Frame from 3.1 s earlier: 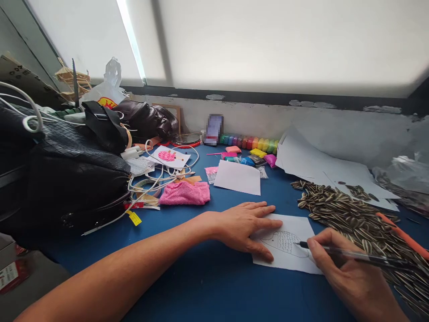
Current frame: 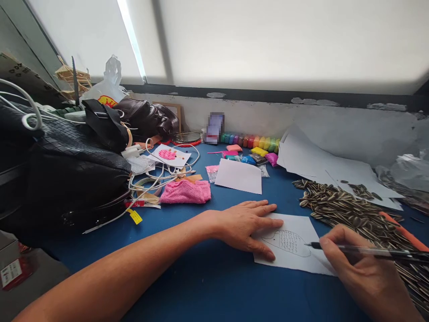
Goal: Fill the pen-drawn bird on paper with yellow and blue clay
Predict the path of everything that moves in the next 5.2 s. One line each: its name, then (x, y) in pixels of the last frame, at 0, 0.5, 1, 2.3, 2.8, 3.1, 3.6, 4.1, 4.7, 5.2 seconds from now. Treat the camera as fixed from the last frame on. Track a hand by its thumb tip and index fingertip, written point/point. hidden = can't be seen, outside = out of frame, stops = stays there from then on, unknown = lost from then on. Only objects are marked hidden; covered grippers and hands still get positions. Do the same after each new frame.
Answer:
black and clear pen: (365, 250) (361, 252) (362, 254) (363, 254) (364, 255) (363, 255) (362, 255) (373, 248) (386, 258) (379, 260)
right hand: (317, 236)/(325, 256) (314, 237)/(320, 254) (315, 238)/(321, 258) (314, 242)/(322, 262) (315, 242)/(324, 262) (313, 242)/(323, 262) (314, 244)/(323, 264) (323, 233)/(332, 253) (342, 239)/(345, 258) (341, 240)/(332, 248)

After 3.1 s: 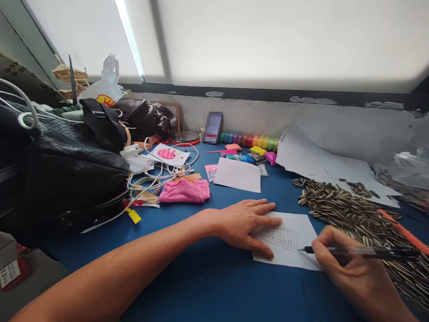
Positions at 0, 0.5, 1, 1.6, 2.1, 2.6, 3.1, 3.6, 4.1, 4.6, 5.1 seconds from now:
black and clear pen: (361, 252) (360, 252) (370, 244) (384, 254) (377, 256) (363, 251) (366, 254) (361, 253) (360, 254) stops
right hand: (311, 240)/(321, 259) (312, 241)/(321, 261) (321, 230)/(330, 250) (340, 236)/(343, 255) (339, 237)/(330, 245) (330, 240)/(330, 253) (327, 240)/(332, 259) (322, 240)/(326, 257) (324, 241)/(329, 260) stops

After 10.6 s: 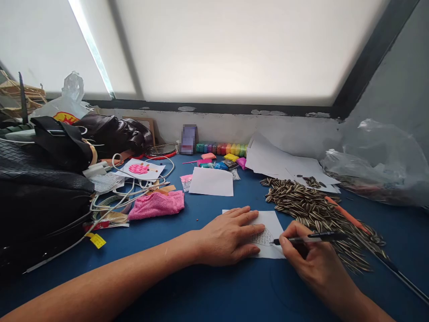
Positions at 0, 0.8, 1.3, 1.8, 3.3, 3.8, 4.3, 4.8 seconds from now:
black and clear pen: (308, 239) (313, 235) (309, 236) (311, 230) (310, 231) (284, 227) (282, 240) (297, 235)
left hand: (259, 255)/(266, 230) (259, 255)/(266, 230) (260, 256)/(266, 230) (258, 256)/(263, 229) (252, 255)/(256, 217) unknown
right hand: (280, 235)/(286, 251) (285, 232)/(293, 249) (282, 233)/(290, 248) (286, 227)/(295, 246) (288, 225)/(294, 251) (279, 237)/(278, 233) (279, 247)/(275, 244) (297, 240)/(286, 236)

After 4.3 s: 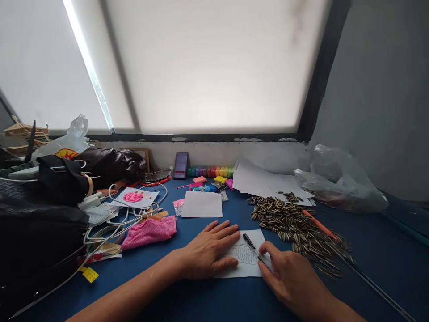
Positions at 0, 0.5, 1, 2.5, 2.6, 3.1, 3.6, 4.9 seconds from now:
black and clear pen: (256, 250) (268, 245) (271, 247) (273, 269) (273, 269) (273, 269) (273, 269) hidden
paper with pen drawing: (241, 254) (241, 254) (240, 252) (243, 247) (244, 247) (232, 249) stops
small blank white paper: (202, 204) (202, 204) (202, 204) (202, 204) (202, 204) (202, 204) (223, 217) (235, 209)
red clay packet: hidden hidden hidden hidden hidden hidden (195, 200) (212, 201)
left hand: (239, 266)/(243, 234) (239, 267)/(242, 234) (231, 257)/(238, 233) (238, 267)/(245, 240) (238, 266)/(244, 236) (229, 242)/(232, 222) (232, 240)/(232, 223) (214, 202)/(215, 194)
right hand: (260, 260)/(259, 258) (276, 251)/(268, 249) (276, 254)/(270, 247) (258, 229)/(257, 216) (257, 232)/(255, 217) (270, 242)/(251, 228) (265, 242)/(249, 229) (237, 245)/(236, 230)

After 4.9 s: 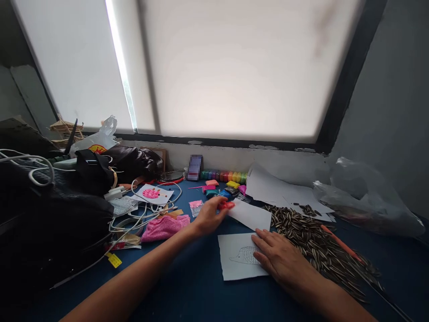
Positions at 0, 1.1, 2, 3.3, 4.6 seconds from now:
red clay packet: (227, 206) (217, 204) hidden hidden (200, 202)
clear packet of pink clay: (196, 207) (196, 207) (196, 207) (224, 212) hidden
left hand: (229, 207)/(229, 199) (218, 207)/(217, 204) (227, 216)/(227, 215) (228, 205)/(224, 213) (229, 206)/(224, 195)
right hand: (252, 253)/(249, 237) (258, 251)/(259, 237) (260, 251)/(260, 235) (259, 248)/(258, 233) (261, 248)/(260, 236)

